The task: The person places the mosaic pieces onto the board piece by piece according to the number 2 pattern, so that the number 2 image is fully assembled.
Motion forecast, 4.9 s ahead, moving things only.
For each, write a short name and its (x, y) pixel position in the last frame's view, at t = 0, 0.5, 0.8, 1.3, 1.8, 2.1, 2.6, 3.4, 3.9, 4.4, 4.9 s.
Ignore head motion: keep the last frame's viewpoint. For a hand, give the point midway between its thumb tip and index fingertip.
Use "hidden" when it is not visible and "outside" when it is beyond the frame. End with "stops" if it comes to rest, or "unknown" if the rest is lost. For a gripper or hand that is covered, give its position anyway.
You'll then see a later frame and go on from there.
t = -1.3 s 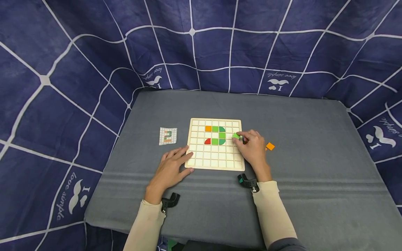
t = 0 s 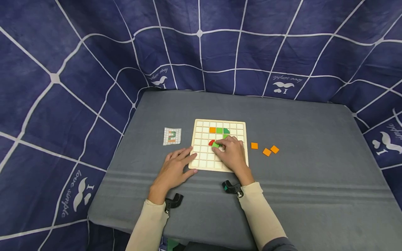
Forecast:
right hand: (212, 146) (210, 148) (209, 149) (207, 151) (207, 151) (208, 150) (209, 151) (215, 147) (224, 143) (245, 141) (273, 142)

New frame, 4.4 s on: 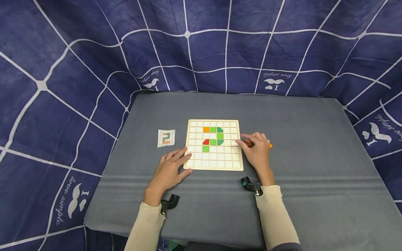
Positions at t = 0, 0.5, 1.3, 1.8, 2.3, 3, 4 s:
right hand: (238, 139) (265, 138) (274, 143) (271, 146) (270, 148) (270, 147) (272, 144)

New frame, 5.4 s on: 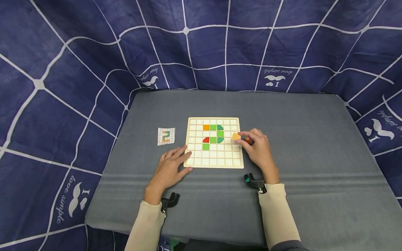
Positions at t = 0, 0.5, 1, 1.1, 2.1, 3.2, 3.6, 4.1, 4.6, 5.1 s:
orange square tile: (236, 137) (225, 140) (214, 144) (213, 146) (205, 153) stops
right hand: (237, 139) (224, 143) (213, 148) (211, 149) (204, 155) (204, 155) (205, 155) (205, 154) (204, 154) (210, 149)

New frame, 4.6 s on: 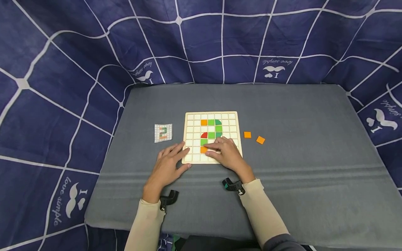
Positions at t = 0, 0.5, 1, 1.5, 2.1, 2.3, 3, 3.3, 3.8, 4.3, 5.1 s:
right hand: (202, 151) (207, 145) (219, 141) (242, 134) (260, 136) (263, 137) (262, 141) stops

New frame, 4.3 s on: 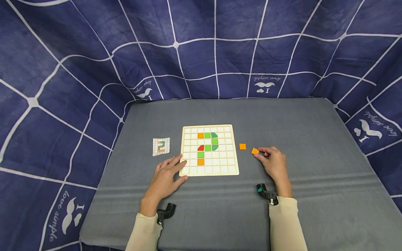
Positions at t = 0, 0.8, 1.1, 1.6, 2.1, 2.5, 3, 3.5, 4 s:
orange square tile: (255, 151) (254, 151) (251, 149) (244, 149) (231, 147) (225, 148) (214, 153) (210, 157) (207, 160)
right hand: (256, 153) (255, 153) (252, 151) (245, 150) (231, 148) (224, 150) (213, 156) (209, 160) (206, 162)

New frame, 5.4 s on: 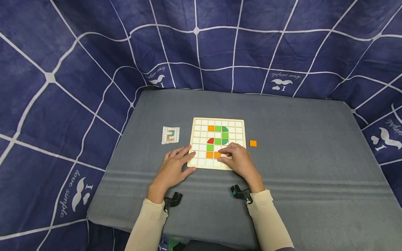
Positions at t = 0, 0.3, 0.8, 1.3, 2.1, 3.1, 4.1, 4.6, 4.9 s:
right hand: (216, 157) (216, 157) (217, 157) (222, 152) (254, 135) (258, 140) (254, 144) stops

